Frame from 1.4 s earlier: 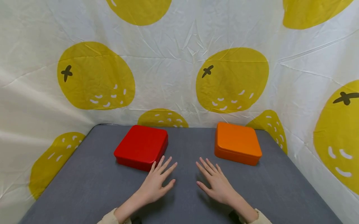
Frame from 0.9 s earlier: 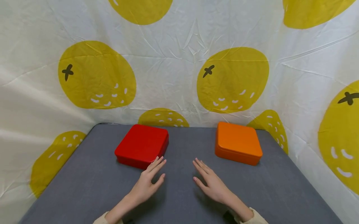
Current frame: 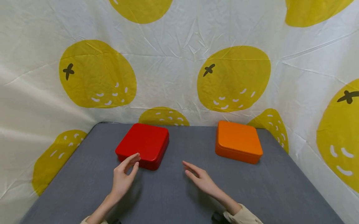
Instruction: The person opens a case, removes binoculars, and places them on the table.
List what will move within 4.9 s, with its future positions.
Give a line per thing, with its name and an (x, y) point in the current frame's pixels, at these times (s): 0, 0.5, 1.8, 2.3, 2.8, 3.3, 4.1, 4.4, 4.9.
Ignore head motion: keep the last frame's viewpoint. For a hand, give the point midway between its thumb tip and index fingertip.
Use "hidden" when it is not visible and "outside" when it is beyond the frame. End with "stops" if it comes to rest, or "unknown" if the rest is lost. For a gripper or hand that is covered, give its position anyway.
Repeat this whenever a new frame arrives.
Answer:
left hand: (141, 160) (130, 157) (110, 150) (112, 149) (116, 148) (116, 149) (119, 149) stops
right hand: (187, 168) (182, 166) (166, 162) (162, 159) (161, 160) (161, 160) (160, 160) stops

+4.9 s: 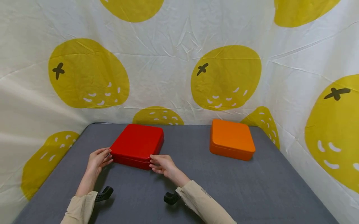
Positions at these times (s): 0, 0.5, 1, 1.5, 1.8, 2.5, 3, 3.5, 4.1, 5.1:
red square case lid: (138, 141) (137, 141) (137, 140) (138, 139) (138, 139) (139, 140) (141, 142) (148, 144) (157, 145) (176, 147)
left hand: (113, 150) (113, 149) (112, 149) (112, 148) (112, 149) (116, 152) (119, 155) (124, 158) (133, 159) (154, 158)
right hand: (153, 157) (154, 156) (155, 153) (157, 153) (157, 153) (161, 155) (166, 155) (174, 157) (183, 161) (203, 164)

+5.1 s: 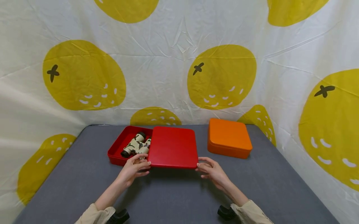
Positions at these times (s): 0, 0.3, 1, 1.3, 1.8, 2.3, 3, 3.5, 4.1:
red square case lid: (173, 147) (176, 146) (184, 144) (184, 142) (184, 143) stops
left hand: (152, 159) (156, 159) (163, 156) (163, 153) (161, 154) (162, 155) stops
right hand: (201, 163) (204, 161) (212, 157) (212, 154) (211, 154) (210, 156) (212, 156) stops

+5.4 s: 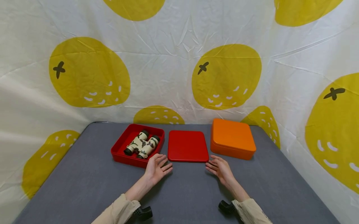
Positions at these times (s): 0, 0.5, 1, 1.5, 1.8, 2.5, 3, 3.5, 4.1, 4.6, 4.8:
left hand: (167, 157) (162, 154) (156, 156) (146, 154) (139, 150) (142, 144) (147, 144) (147, 145) (145, 147) stops
right hand: (216, 159) (211, 159) (200, 163) (188, 167) (179, 169) (159, 164) (153, 167) (153, 169) stops

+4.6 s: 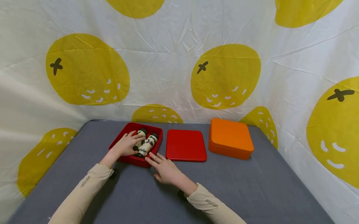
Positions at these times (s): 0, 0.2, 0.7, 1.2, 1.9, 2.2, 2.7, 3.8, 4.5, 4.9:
camouflage binoculars: (141, 142) (140, 142) (140, 142) (140, 140) (137, 135) (136, 135) (133, 134) (110, 149) (103, 160) (106, 166)
left hand: (144, 146) (144, 146) (144, 146) (144, 144) (141, 138) (140, 138) (137, 138) (112, 153) (105, 164) (109, 171)

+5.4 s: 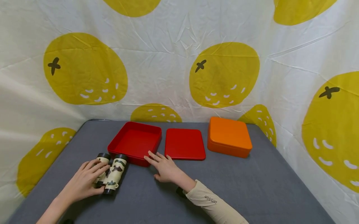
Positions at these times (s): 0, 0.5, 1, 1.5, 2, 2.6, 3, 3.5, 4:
left hand: (112, 177) (111, 178) (111, 179) (111, 179) (121, 176) (142, 173) (160, 174) (181, 165) (193, 153)
right hand: (151, 168) (151, 168) (152, 168) (153, 169) (164, 171) (181, 176) (195, 174) (214, 170) (236, 159)

